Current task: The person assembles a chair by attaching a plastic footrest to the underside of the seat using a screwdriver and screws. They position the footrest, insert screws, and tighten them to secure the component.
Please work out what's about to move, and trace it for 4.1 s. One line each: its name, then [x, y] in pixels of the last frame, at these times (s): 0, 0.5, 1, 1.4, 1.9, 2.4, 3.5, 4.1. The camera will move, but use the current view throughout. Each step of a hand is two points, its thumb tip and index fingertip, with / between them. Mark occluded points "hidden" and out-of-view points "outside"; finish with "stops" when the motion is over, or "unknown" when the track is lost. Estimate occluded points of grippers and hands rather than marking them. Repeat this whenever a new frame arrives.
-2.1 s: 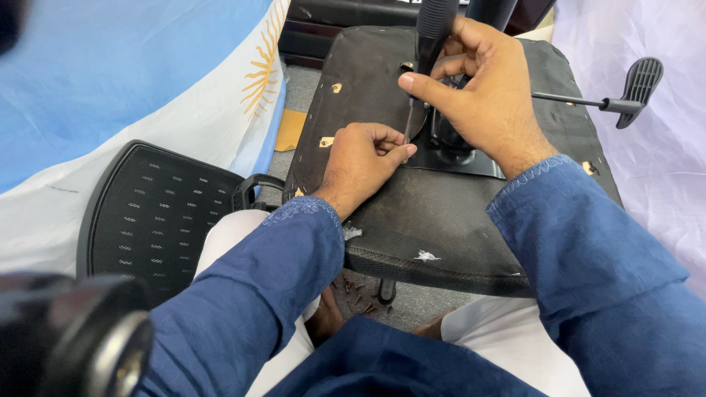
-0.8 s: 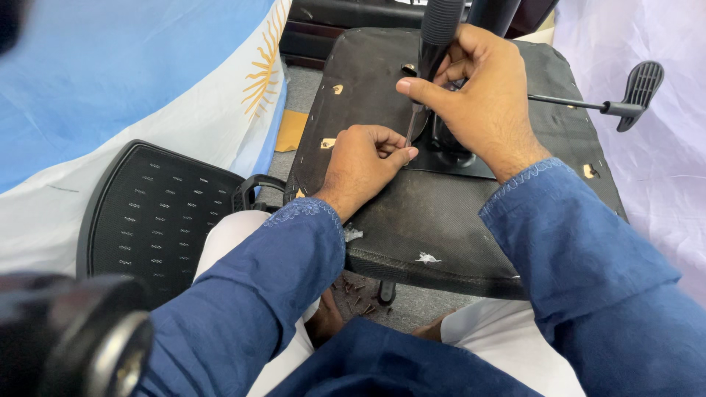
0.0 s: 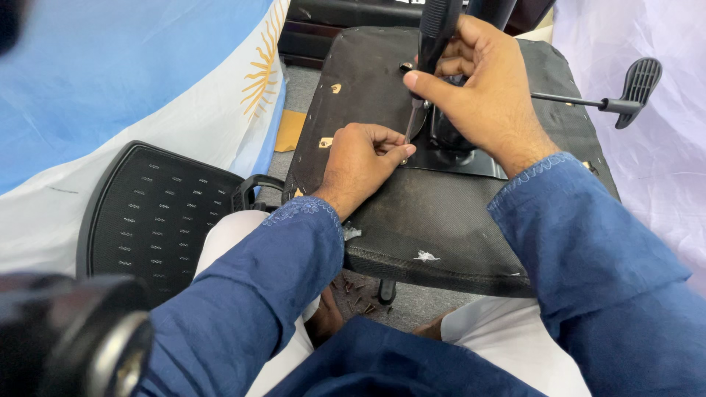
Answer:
right hand: [411, 79]/[420, 41] [421, 81]/[425, 43] [413, 80]/[419, 44] [405, 84]/[414, 56] [409, 77]/[417, 37] [414, 80]/[422, 38] [405, 88]/[418, 53] [406, 86]/[417, 60]

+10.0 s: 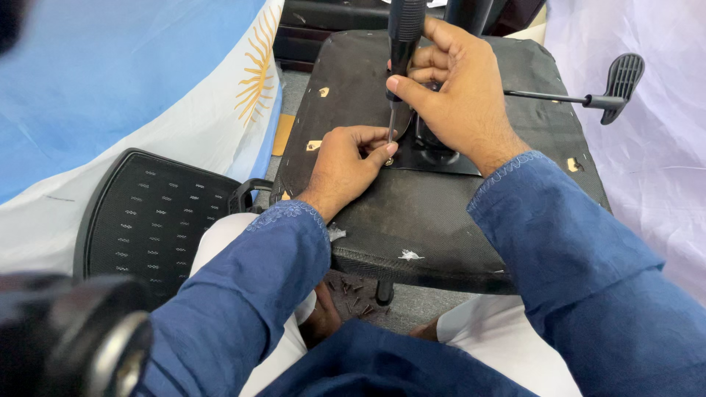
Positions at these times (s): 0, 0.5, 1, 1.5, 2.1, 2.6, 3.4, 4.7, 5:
black-handled screwdriver: [402, 53] [401, 54] [413, 56] [417, 53] [417, 48] [415, 53] [411, 53] [395, 57] [399, 58]
left hand: [394, 147]/[393, 134] [391, 147]/[394, 135] [396, 152]/[388, 146] [397, 145]/[395, 136] [393, 144]/[397, 134] [396, 149]/[389, 139] [399, 147]/[395, 139] [402, 153]/[392, 150] [402, 154]/[392, 151]
right hand: [392, 81]/[399, 20] [393, 82]/[397, 24] [408, 75]/[408, 36] [398, 74]/[406, 27] [405, 66]/[416, 28] [392, 80]/[410, 23] [404, 80]/[411, 23] [380, 85]/[404, 41] [384, 84]/[409, 79]

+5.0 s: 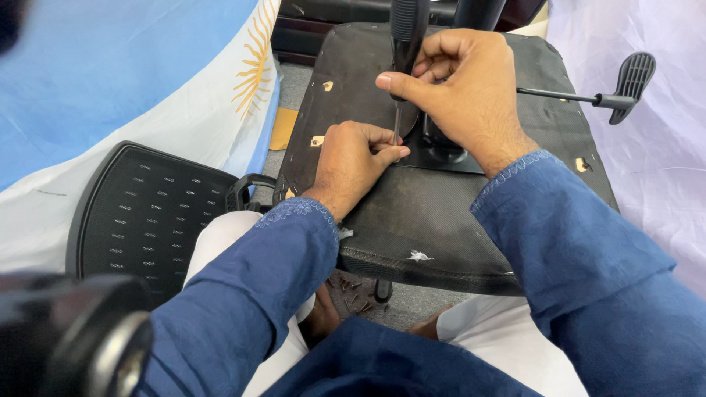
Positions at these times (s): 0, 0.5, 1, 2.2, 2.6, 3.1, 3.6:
black-handled screwdriver: [405, 53] [421, 51] [421, 50] [419, 51] [432, 50] [436, 54] [429, 54]
right hand: [389, 80]/[415, 75] [399, 72]/[413, 56] [408, 71]/[417, 30] [397, 72]/[406, 43] [417, 66]/[422, 25] [413, 70]/[427, 26] [418, 72]/[424, 18]

